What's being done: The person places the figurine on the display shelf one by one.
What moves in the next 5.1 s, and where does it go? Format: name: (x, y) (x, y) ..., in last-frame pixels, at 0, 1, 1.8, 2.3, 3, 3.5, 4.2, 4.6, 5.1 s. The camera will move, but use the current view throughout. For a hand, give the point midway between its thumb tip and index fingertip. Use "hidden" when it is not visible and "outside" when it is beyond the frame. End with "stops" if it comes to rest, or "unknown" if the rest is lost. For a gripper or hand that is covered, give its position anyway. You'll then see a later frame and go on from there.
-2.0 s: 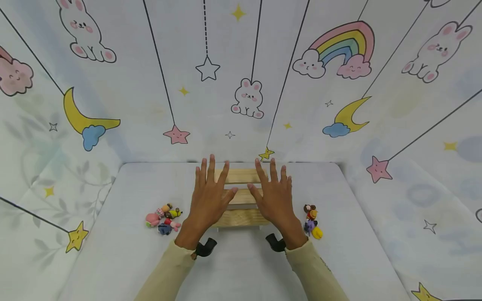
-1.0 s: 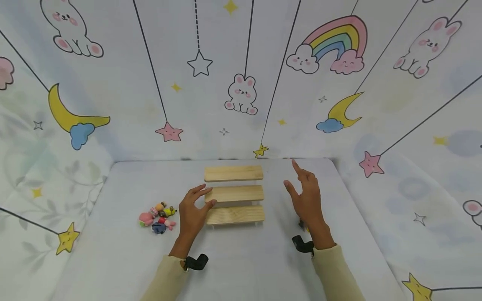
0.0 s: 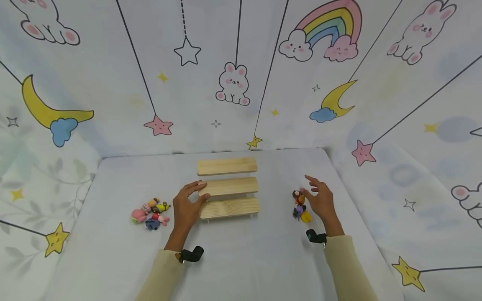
yellow bear figurine in red shirt: (300, 201) (300, 196) (290, 175) (280, 164) (252, 160) stops
right hand: (306, 183) (303, 194) (292, 173) (281, 161) (253, 156) (248, 157) (257, 154) (279, 155) (296, 169)

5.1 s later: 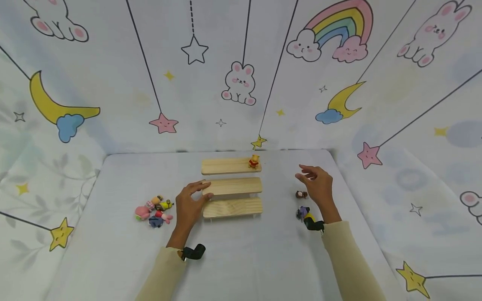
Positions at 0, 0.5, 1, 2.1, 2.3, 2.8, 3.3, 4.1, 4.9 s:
brown animal figurine: (301, 194) (301, 194) (298, 194) (290, 181) (287, 178) (270, 178) (258, 180) stops
right hand: (300, 170) (304, 184) (301, 188) (286, 181) (282, 177) (267, 176) (254, 180) (256, 181) (296, 193)

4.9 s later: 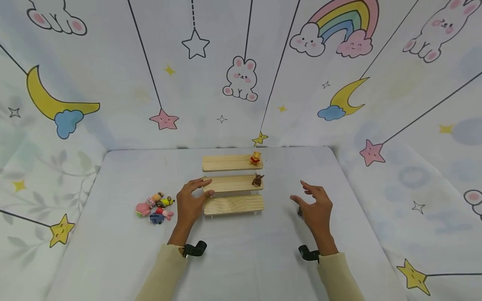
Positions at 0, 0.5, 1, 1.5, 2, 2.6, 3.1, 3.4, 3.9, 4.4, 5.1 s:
purple figurine: (304, 209) (304, 209) (304, 208) (297, 201) (294, 198) (292, 193) (284, 190) (280, 186) (275, 173) (260, 155) (239, 156)
right hand: (298, 190) (301, 204) (302, 208) (294, 201) (291, 198) (292, 194) (285, 191) (280, 188) (274, 173) (261, 156) (238, 157)

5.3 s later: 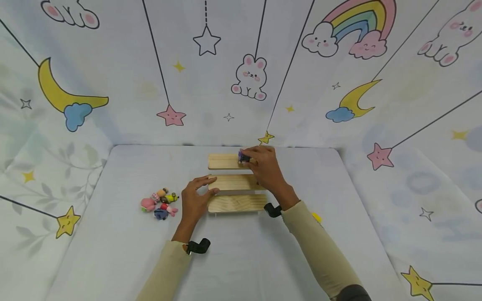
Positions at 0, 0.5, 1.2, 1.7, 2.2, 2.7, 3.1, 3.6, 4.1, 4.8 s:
round yellow figurine: (317, 217) (317, 217) (317, 217) (317, 217) (317, 217) (317, 217) (317, 217) (316, 218) (315, 217) (299, 196)
right hand: (243, 158) (242, 159) (241, 159) (260, 157) (298, 172) (323, 196) (315, 213) (316, 218) (314, 217) (297, 196)

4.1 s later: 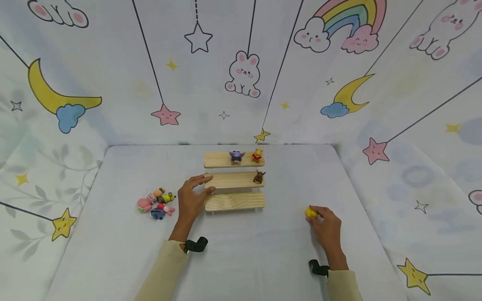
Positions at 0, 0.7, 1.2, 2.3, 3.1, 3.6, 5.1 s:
round yellow figurine: (311, 212) (294, 191) (278, 182) (235, 179) stops
left hand: (214, 182) (214, 182) (214, 182) (214, 182) (214, 182) (214, 182) (163, 191)
right hand: (311, 213) (293, 192) (277, 183) (233, 180) (234, 179) (265, 159) (261, 160)

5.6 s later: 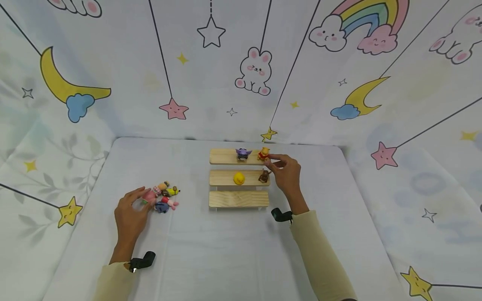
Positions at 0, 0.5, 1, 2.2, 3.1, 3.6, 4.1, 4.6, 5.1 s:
pink figurine with green and white top: (148, 198) (149, 197) (147, 194) (149, 178) (188, 157) (209, 152) (219, 151) stops
left hand: (152, 196) (150, 197) (148, 191) (149, 177) (189, 155) (211, 150) (221, 150) (219, 148) (188, 157)

